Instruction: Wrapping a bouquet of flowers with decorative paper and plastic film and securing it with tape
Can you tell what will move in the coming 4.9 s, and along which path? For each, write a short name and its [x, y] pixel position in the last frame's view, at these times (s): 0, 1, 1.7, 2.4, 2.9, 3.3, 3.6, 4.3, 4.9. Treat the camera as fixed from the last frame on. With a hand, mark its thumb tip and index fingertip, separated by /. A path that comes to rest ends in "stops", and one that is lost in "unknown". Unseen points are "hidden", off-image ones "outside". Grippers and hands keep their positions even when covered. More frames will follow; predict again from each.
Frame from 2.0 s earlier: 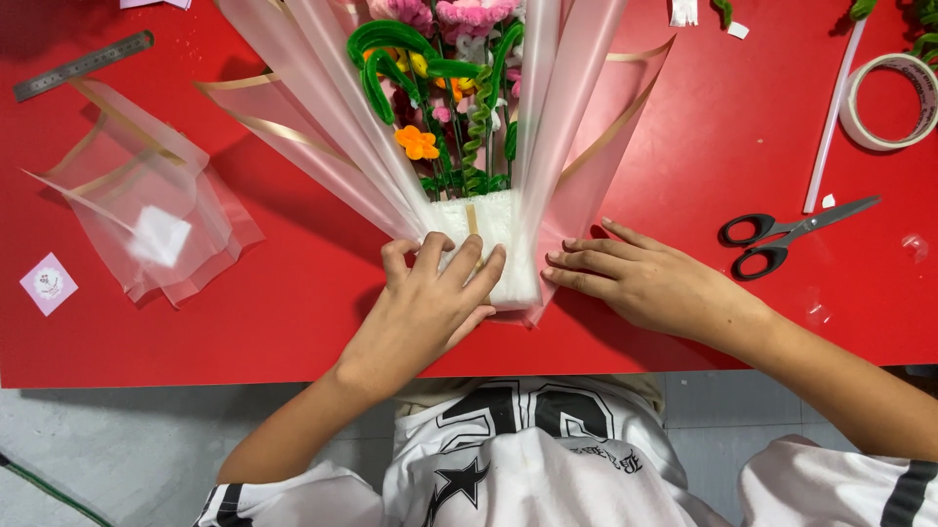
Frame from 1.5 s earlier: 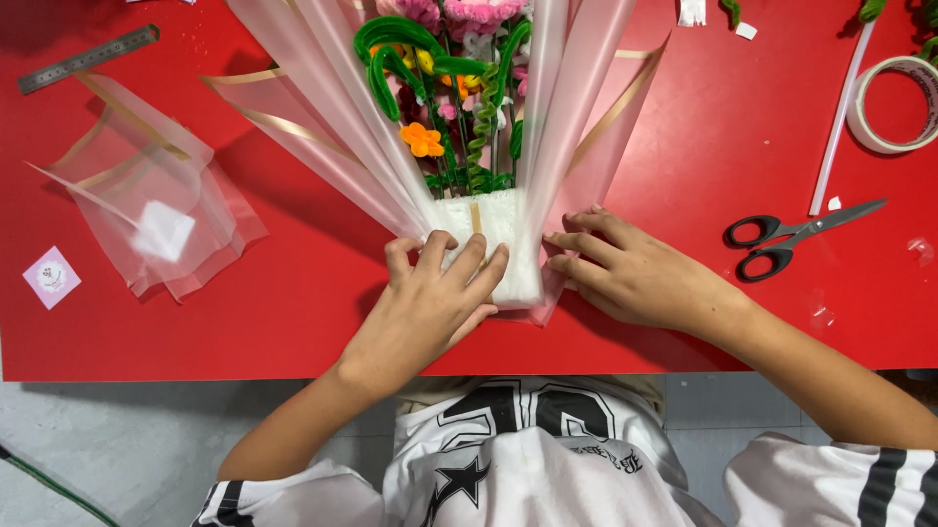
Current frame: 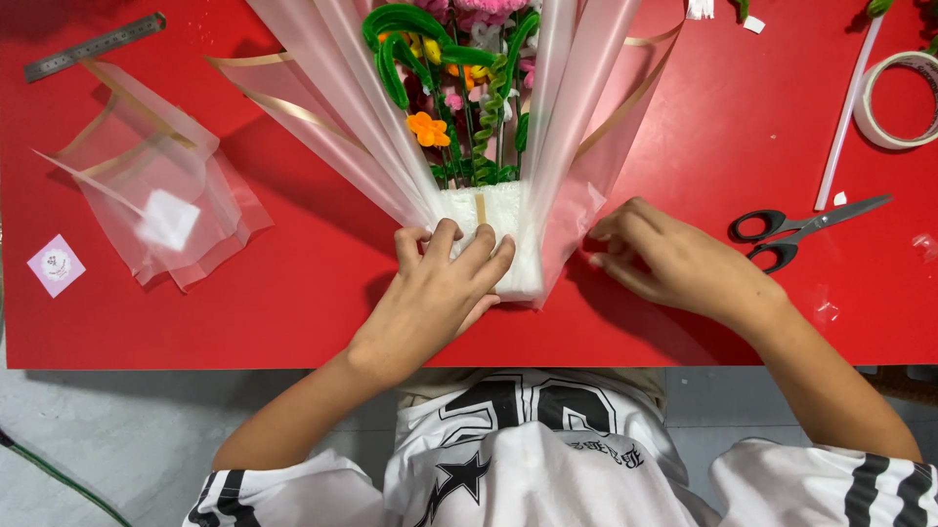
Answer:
left hand: [490, 297]/[508, 244] [491, 297]/[507, 247] [490, 297]/[506, 251] [481, 305]/[503, 261] [486, 305]/[504, 260] [480, 307]/[519, 258] [476, 299]/[525, 257] [479, 308]/[524, 254] [489, 286]/[529, 244]
right hand: [604, 259]/[596, 237] [587, 232]/[579, 242] [566, 228]/[554, 230] [563, 226]/[552, 234] [569, 251]/[544, 244] [573, 261]/[549, 245] [572, 265]/[542, 244] [546, 334]/[539, 301] [554, 335]/[533, 297]

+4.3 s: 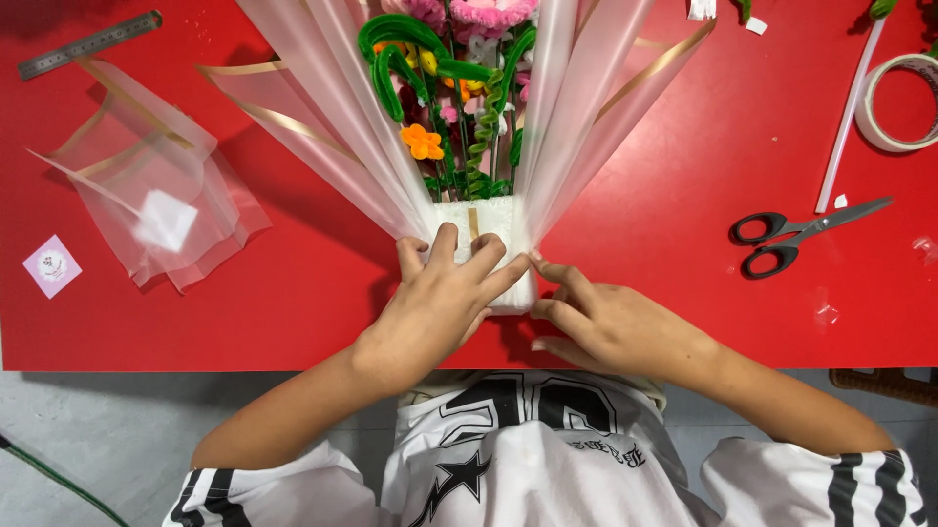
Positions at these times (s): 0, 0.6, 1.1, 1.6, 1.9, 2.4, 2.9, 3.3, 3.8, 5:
left hand: [476, 311]/[520, 257] [486, 289]/[526, 247] [488, 289]/[520, 250] [485, 289]/[517, 253] [486, 288]/[521, 251] [488, 288]/[528, 249] [490, 290]/[538, 248] [490, 291]/[540, 256] [491, 293]/[532, 259] [466, 334]/[472, 313]
right hand: [542, 337]/[536, 304] [550, 339]/[529, 301] [562, 277]/[577, 262] [565, 274]/[582, 256] [557, 270]/[574, 253] [570, 300]/[581, 278] [536, 345]/[549, 328] [529, 337]/[532, 317] [521, 343]/[517, 312] [559, 324]/[550, 303]

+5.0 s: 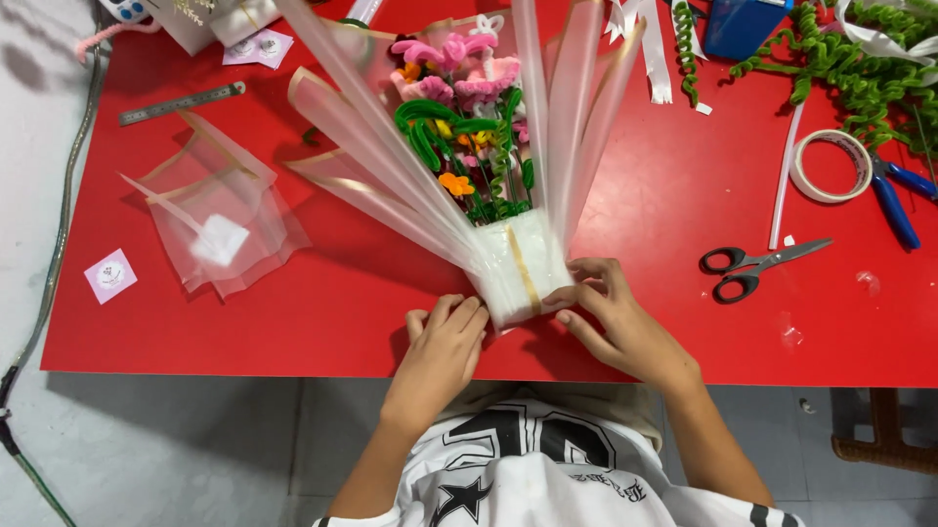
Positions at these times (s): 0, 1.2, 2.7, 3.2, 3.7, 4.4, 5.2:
flower bouquet wrapped in pink film: [476, 168] [500, 158] [491, 151] [489, 150] stops
left hand: [480, 334]/[485, 317] [603, 222]/[609, 206] [605, 226]/[611, 212] [602, 226]/[608, 212] stops
right hand: [561, 316]/[553, 301] [595, 277]/[628, 272] [590, 274]/[621, 267] [589, 272]/[616, 259] [588, 276]/[615, 255] outside [791, 5]/[790, 13]

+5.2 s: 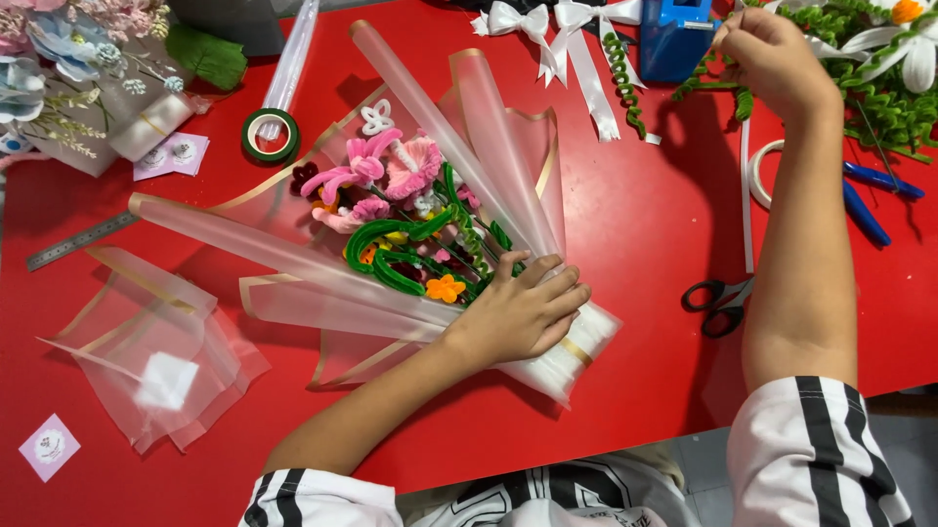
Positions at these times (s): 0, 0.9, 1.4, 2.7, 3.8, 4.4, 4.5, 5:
flower bouquet wrapped in pink film: [435, 249] [446, 252] [447, 251] [448, 249] [446, 250] [454, 252] [461, 252] [448, 255]
left hand: [571, 312]/[577, 293] [570, 311]/[581, 292] [571, 308]/[582, 292] [569, 309]/[584, 286] [566, 309]/[585, 287] [570, 314]/[601, 289] [587, 317]/[625, 293] [504, 443]/[520, 433]
right hand: [721, 39]/[722, 47] [685, 98]/[694, 91] [646, 326]/[604, 307] [632, 338]/[584, 311] [631, 311]/[594, 294] [649, 309]/[609, 292] [657, 307]/[620, 287] [610, 321]/[589, 289]

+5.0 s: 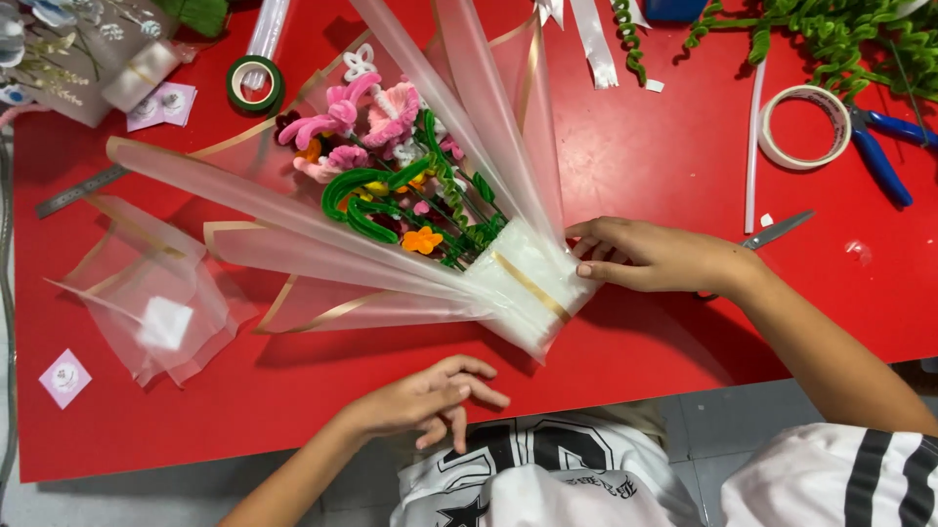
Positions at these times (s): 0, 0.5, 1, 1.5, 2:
left hand: [468, 386]/[489, 379] [461, 373]/[480, 330] [461, 359]/[492, 324] [475, 370]/[505, 331] [474, 374]/[507, 343]
right hand: [581, 271]/[567, 239] [572, 301]/[538, 263] [565, 289]/[527, 267] [573, 308]/[531, 279] [573, 308]/[534, 290]

